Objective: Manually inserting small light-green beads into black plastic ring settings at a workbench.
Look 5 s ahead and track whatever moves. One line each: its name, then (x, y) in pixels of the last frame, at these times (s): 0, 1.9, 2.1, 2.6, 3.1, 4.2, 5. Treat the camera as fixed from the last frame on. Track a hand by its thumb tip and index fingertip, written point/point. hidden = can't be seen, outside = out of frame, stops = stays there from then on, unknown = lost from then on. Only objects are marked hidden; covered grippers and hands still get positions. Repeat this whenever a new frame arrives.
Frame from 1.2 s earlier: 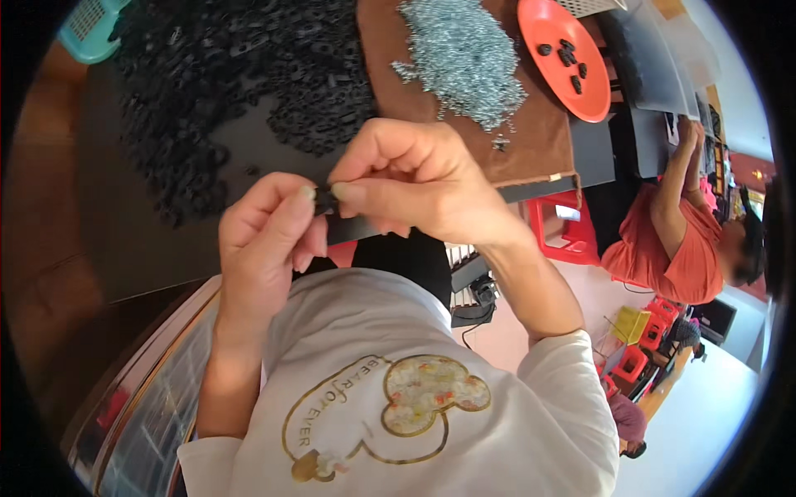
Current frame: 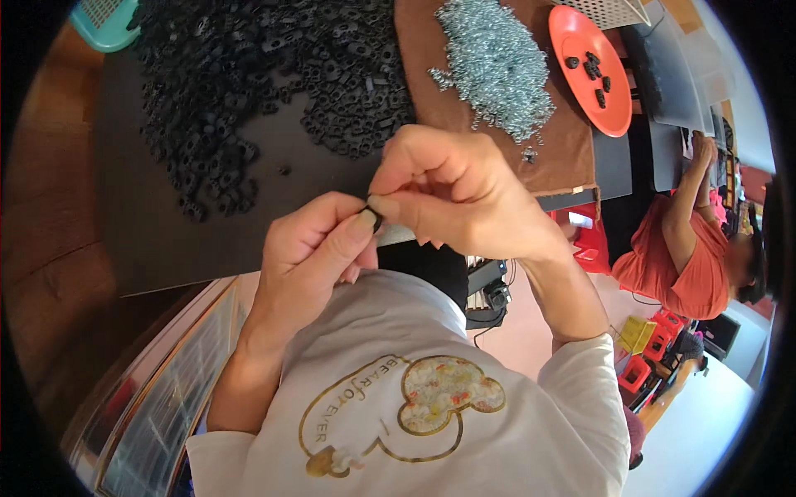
black plastic housing: (372, 219) (378, 222) (380, 216) (380, 209) (385, 226) (586, 82) hidden
left hand: (366, 216)/(377, 229) (369, 218)/(381, 230) (376, 216)/(389, 222) (374, 211)/(388, 213) (374, 212)/(392, 228) (366, 220)/(388, 224) (382, 229)/(398, 237)
right hand: (383, 208)/(390, 205) (383, 232)/(401, 203) (390, 230)/(405, 205) (396, 222)/(409, 197) (388, 226)/(407, 209) (578, 97)/(590, 89) (312, 106)/(314, 91)

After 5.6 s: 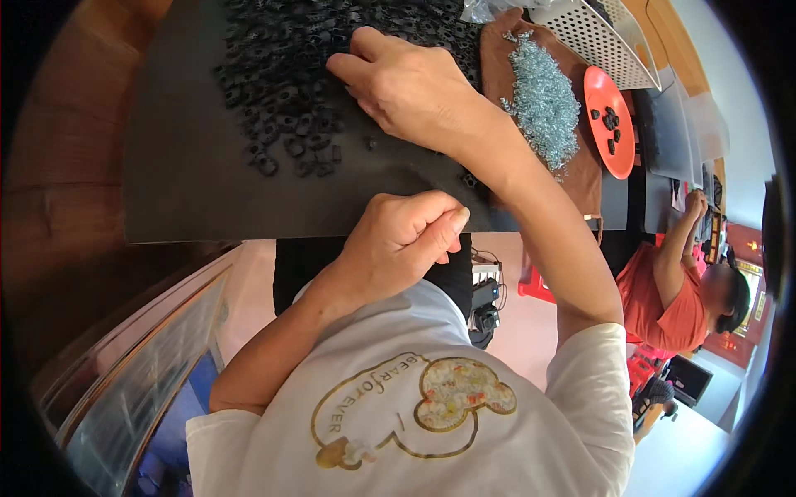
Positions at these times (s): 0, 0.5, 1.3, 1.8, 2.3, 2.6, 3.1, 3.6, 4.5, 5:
black plastic housing: hidden (431, 111) (432, 178) (433, 214) (440, 206) (442, 205) (440, 193) (440, 183) (431, 179) (430, 185)
left hand: (462, 216)/(461, 228) (441, 193)/(454, 203) (424, 180)/(439, 172) (420, 200)/(440, 203) (427, 197)/(442, 202) (430, 198)/(446, 208) (425, 185)/(442, 196) (430, 179)/(439, 189) (415, 165)/(434, 184) (416, 173)/(433, 189)
right hand: (365, 87)/(355, 71) (437, 127)/(439, 109) (452, 200)/(453, 172) (445, 233)/(442, 186) (483, 231)/(486, 203) (543, 166)/(537, 147) (531, 164)/(530, 147) (521, 146)/(526, 148) (452, 168)/(450, 166) (483, 198)/(485, 175)

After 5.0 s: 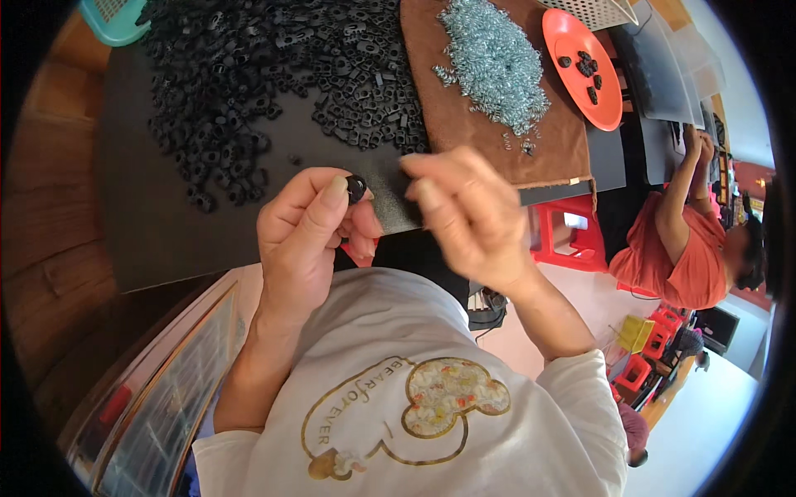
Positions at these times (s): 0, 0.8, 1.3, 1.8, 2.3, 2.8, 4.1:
black plastic housing: (354, 189) (350, 193) (352, 190) (354, 192) (369, 196) (372, 190) (387, 209)
small black plastic insert: hidden hidden hidden (398, 156) (380, 185) (383, 174) (390, 202)
left hand: (333, 181)/(362, 191) (326, 190)/(357, 195) (331, 186)/(359, 197) (328, 185)/(356, 198) (346, 186)/(372, 199) (351, 184)/(377, 197) (375, 204)/(385, 219)
right hand: (426, 188)/(420, 162) (418, 181)/(404, 162) (405, 181)/(408, 172) (403, 173)/(405, 163) (393, 171)/(392, 173) (398, 161)/(399, 166) (405, 198)/(413, 209)

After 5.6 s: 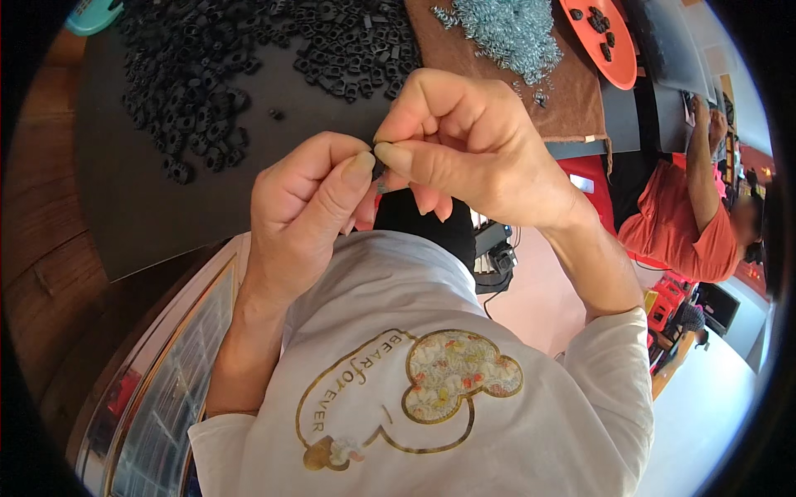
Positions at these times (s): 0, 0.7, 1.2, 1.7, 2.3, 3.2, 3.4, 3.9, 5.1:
black plastic housing: (377, 164) (377, 151) (385, 159) (492, 90) (596, 35) hidden hidden hidden hidden
black plastic housing: hidden hidden hidden hidden hidden hidden hidden (339, 94) (271, 206)
small black plastic insert: (378, 150) (379, 134) hidden hidden hidden hidden hidden hidden hidden
left hand: (362, 158)/(380, 170) (359, 148)/(381, 162) (370, 145)/(392, 162) (360, 155)/(390, 157) (360, 158)/(389, 157) (396, 186)/(407, 182) (396, 183)/(408, 178) (319, 139)/(355, 143) (237, 185)/(291, 201)
right hand: (386, 155)/(397, 156) (383, 191)/(389, 131) (385, 177)/(421, 148) (480, 108)/(520, 84) (604, 38)/(608, 27) (252, 105)/(255, 89) (268, 87)/(267, 74) (364, 117)/(350, 74) (387, 96)/(360, 70)

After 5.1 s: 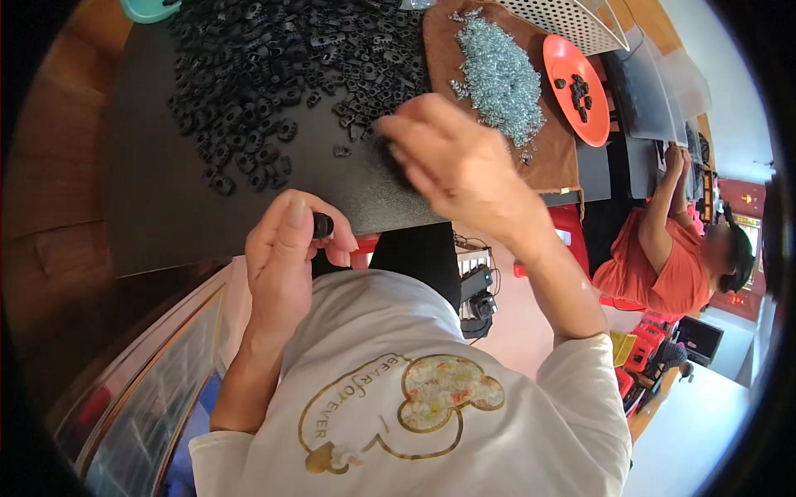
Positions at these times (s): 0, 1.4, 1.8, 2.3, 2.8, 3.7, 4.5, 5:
black plastic housing: (321, 225) (396, 191) (385, 187) (375, 179) (358, 168) (382, 201) (369, 205) (359, 198)
small metal spring: hidden hidden hidden (394, 162) (366, 163) hidden hidden hidden
left hand: (296, 202)/(335, 224) (381, 167)/(395, 200) (364, 164)/(390, 187) (350, 148)/(385, 177) (329, 142)/(371, 172) (362, 196)/(383, 201) (349, 201)/(369, 207) (339, 193)/(364, 202)
right hand: (412, 151)/(396, 127) (507, 148)/(507, 138) (496, 152)/(499, 144) (413, 146)/(404, 148) (382, 166)/(374, 160) (417, 164)/(413, 151) (348, 112)/(343, 104) (331, 115)/(323, 102)

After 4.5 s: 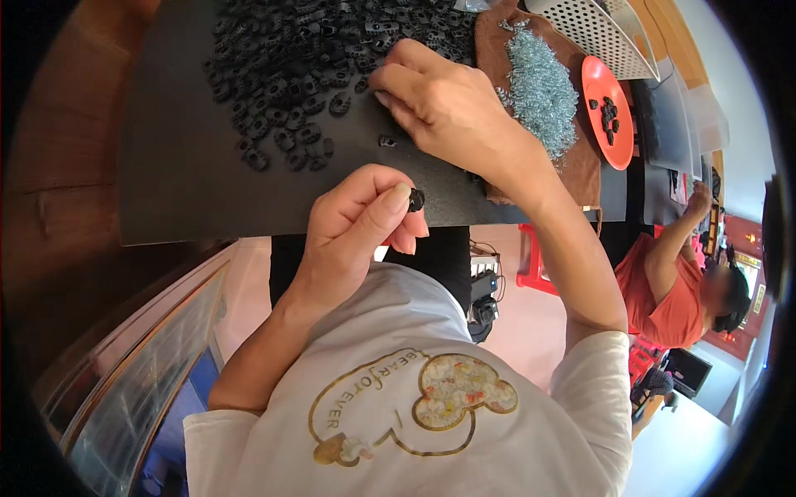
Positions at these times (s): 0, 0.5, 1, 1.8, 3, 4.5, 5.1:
black plastic housing: (415, 200) (407, 192) (394, 181) (444, 187) (452, 185) (458, 195) (458, 198)
small black plastic insert: hidden hidden (462, 150) (473, 186) (462, 183) (470, 194) (471, 195)
left hand: (396, 193)/(413, 202) (388, 184)/(409, 197) (374, 175)/(394, 183) (429, 170)/(444, 186) (437, 173)/(445, 190) (447, 189)/(450, 197) (449, 196)/(453, 205)
right hand: (400, 103)/(397, 94) (384, 104)/(376, 89) (465, 162)/(469, 155) (489, 195)/(488, 189) (472, 194)/(475, 192) (478, 205)/(482, 204) (479, 201)/(480, 200)

